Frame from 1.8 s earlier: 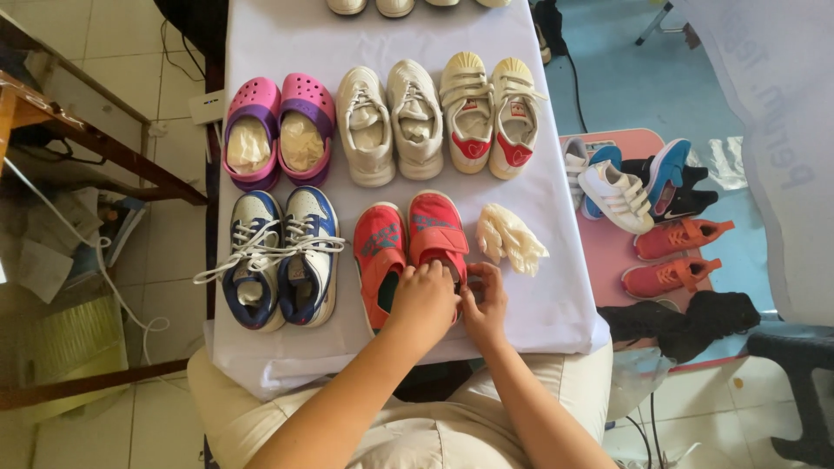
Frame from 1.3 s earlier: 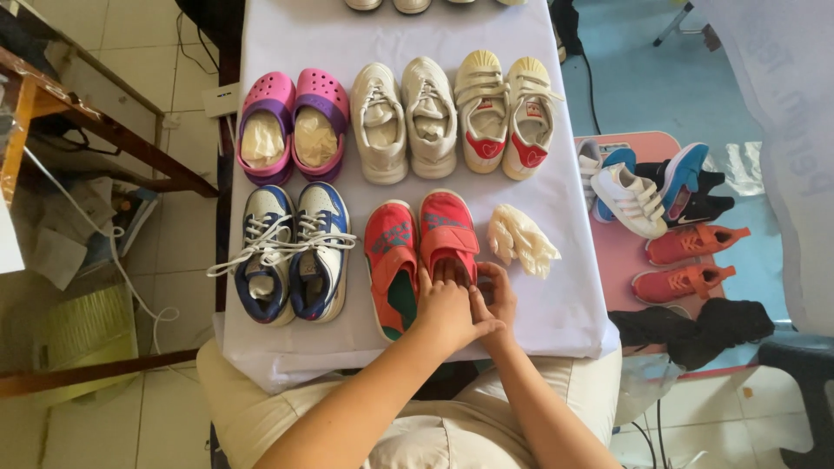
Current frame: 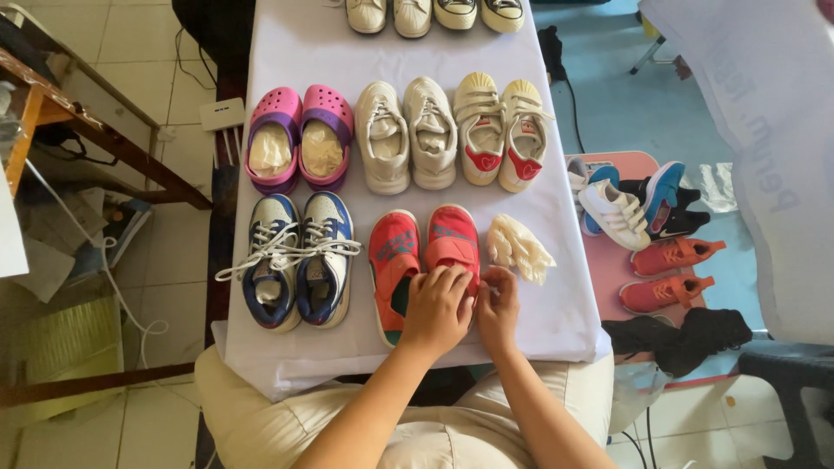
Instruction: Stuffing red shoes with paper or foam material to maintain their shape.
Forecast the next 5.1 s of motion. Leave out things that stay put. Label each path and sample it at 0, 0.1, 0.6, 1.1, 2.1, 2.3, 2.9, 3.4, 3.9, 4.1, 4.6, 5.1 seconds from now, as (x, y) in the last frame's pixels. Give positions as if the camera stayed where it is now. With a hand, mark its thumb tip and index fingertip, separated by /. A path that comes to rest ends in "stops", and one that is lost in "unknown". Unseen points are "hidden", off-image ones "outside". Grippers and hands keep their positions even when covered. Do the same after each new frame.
left hand: (471, 299)/(471, 276) (469, 303)/(470, 277) (469, 304)/(469, 277) (467, 300)/(468, 276) (457, 286)/(458, 269) (467, 285)/(465, 267) (469, 295)/(464, 267) (467, 296)/(457, 273) (467, 296)/(457, 274) (467, 296)/(458, 273) (467, 294)/(462, 258) (461, 287)/(460, 259)
right hand: (485, 286)/(489, 272) (483, 282)/(489, 268) (474, 260)/(461, 246) (473, 251)/(468, 250) (483, 246)/(474, 236) (488, 248)/(477, 239) (505, 258)/(497, 251) (500, 272)/(494, 266) (503, 280)/(487, 269) (499, 281)/(483, 271) (496, 287)/(481, 274) (490, 295)/(477, 277)

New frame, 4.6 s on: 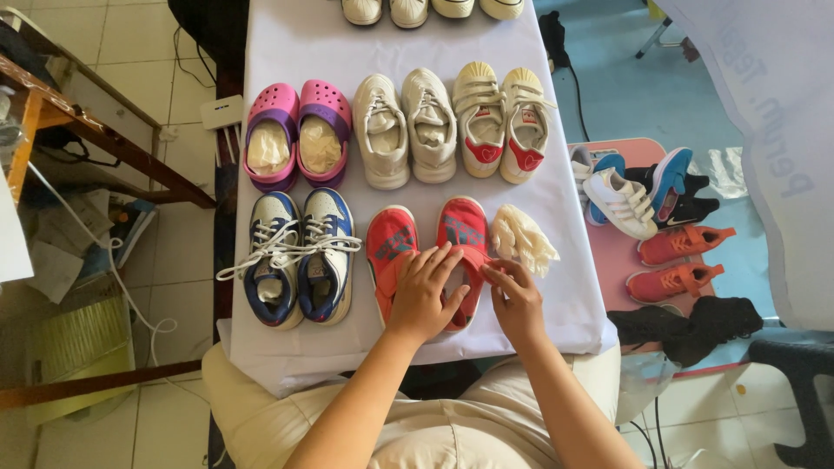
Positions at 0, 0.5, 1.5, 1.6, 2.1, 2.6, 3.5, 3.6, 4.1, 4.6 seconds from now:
crumpled cream stuffing paper: (523, 237) (523, 237) (523, 237) (523, 237) (523, 237) (548, 240) (564, 234) (564, 235) (557, 238) (549, 241)
left hand: (468, 288)/(462, 252) (462, 281)/(460, 252) (450, 264)/(457, 255) (453, 271)/(463, 254) (458, 267)/(474, 261) (460, 269)/(474, 257) (466, 266)/(480, 260) (468, 266)/(479, 261) (468, 266)/(474, 262) (476, 271)/(478, 269)
right hand: (497, 280)/(482, 267) (492, 288)/(478, 270) (493, 304)/(475, 278) (498, 304)/(483, 278) (526, 269)/(552, 241) (545, 260)/(566, 244) (562, 261)/(569, 245) stops

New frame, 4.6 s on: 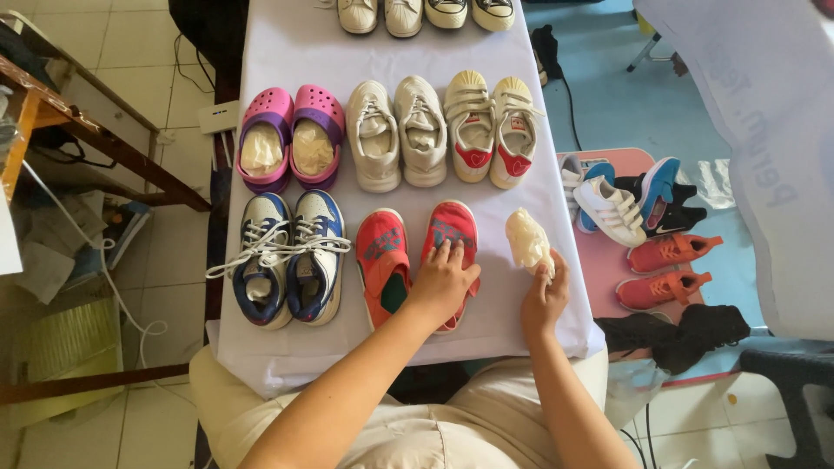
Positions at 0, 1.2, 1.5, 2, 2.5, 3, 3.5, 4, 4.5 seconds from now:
red strap shoe (right foot): (451, 255) (454, 251) (456, 250) (503, 239) (510, 242) (503, 251) (503, 251) (508, 251) (516, 250)
crumpled cream stuffing paper: (529, 241) (526, 240) (530, 241) (553, 242) (561, 243) (562, 229) (383, 240) (339, 236) (330, 234)
left hand: (465, 275)/(468, 273) (475, 288)/(456, 295) (469, 272)/(454, 285) (513, 254)/(500, 266) (532, 260)/(521, 270) (467, 272)/(453, 250) (417, 252)/(352, 216) (372, 240)/(308, 210) (369, 236)/(298, 208)
right hand: (546, 265)/(553, 252) (545, 265)/(551, 253) (547, 266)/(553, 254) (566, 272)/(571, 263) (571, 272)/(576, 265) (574, 262)/(583, 253) (461, 297)/(480, 266) (490, 311)/(506, 288) (525, 298)/(534, 292)

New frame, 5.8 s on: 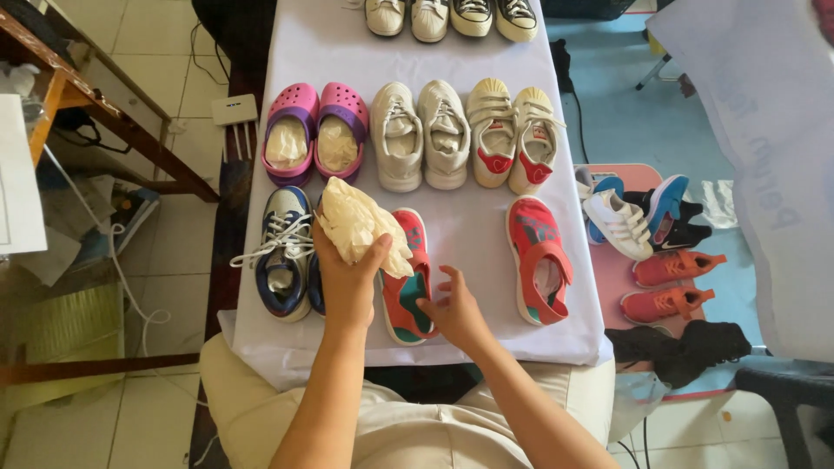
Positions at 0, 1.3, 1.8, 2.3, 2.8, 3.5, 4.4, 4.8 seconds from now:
red strap shoe (left foot): (409, 281) (457, 255) stops
crumpled cream stuffing paper: (362, 227) (427, 248) (459, 260) (470, 250) (470, 274) (459, 297) (453, 295) (450, 311)
left hand: (399, 231)/(328, 202) (450, 262)/(404, 205) (474, 287)/(447, 217) (434, 264)/(420, 223) (446, 279)/(445, 227) (447, 275)/(456, 253) (452, 262)/(455, 276) (449, 267)/(436, 288)
right hand: (421, 303)/(444, 272) (483, 280)/(473, 255) (477, 287)/(479, 257) (487, 292)/(504, 267) (468, 306)/(501, 268) (468, 313)/(469, 303) (450, 324)/(476, 330) (481, 318)/(486, 269)

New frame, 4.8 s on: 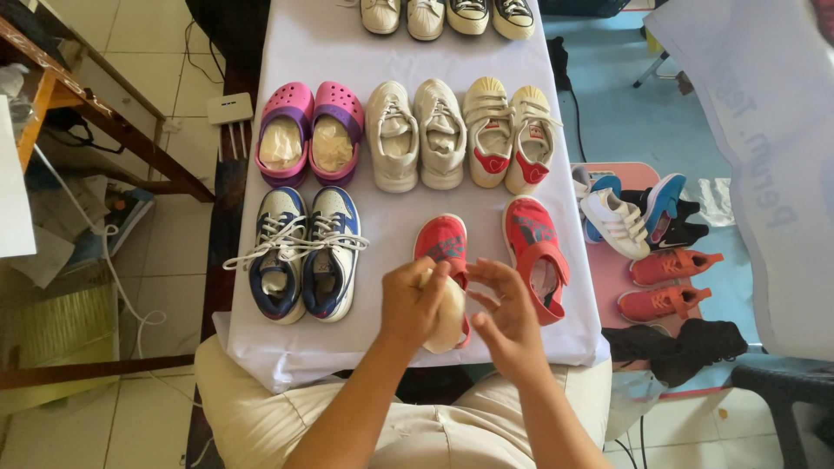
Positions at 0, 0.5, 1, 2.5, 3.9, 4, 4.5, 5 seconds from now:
crumpled cream stuffing paper: (444, 310) (484, 296) (505, 296) (471, 285) (501, 300) (503, 296) (523, 290) (515, 294)
left hand: (443, 265)/(430, 286) (467, 279)/(464, 273) (510, 302)/(492, 294) (486, 291)/(461, 274) (477, 281)/(481, 286) (476, 275)/(483, 284) (504, 307)/(492, 277) (488, 300)/(475, 259)
right hand: (475, 316)/(480, 267) (485, 293)/(478, 286) (540, 280)/(513, 293) (530, 282)/(513, 256) (485, 296)/(500, 293) (492, 290)/(504, 292) (513, 272)/(520, 278) (505, 277)/(513, 286)

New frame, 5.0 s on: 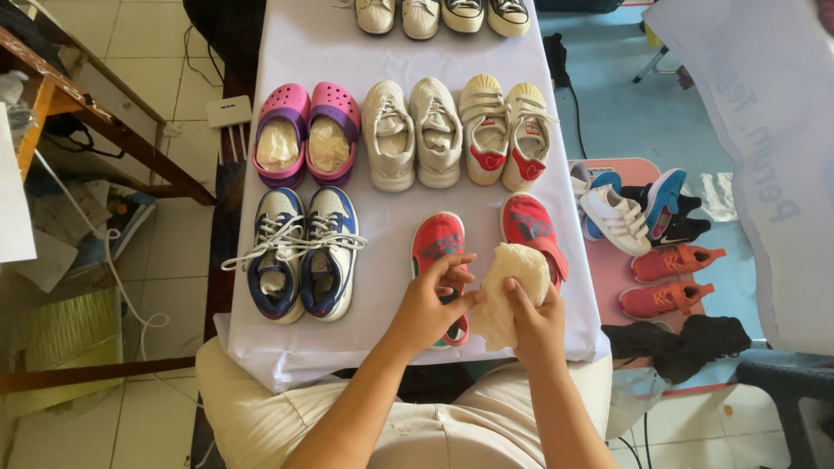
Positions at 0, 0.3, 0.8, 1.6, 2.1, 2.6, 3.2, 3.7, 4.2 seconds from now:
crumpled cream stuffing paper: (512, 290) (485, 294) (477, 291) (446, 281) (452, 285) (473, 278) (470, 276) (475, 279) (456, 289)
left hand: (484, 297)/(472, 257) (488, 294)/(470, 246) (494, 282)/(482, 273) (464, 265)/(444, 262) (466, 262)/(453, 262) (496, 288)/(473, 264) (481, 274)/(465, 255) (488, 277)/(470, 270) (463, 262)/(457, 249)
right hand: (502, 274)/(510, 283) (466, 299)/(484, 288) (488, 291)/(478, 271) (489, 289)/(474, 312) (499, 289)/(488, 321) (517, 284)/(502, 315) (508, 281)/(494, 264) (481, 285)/(477, 276) (456, 302)/(463, 272)

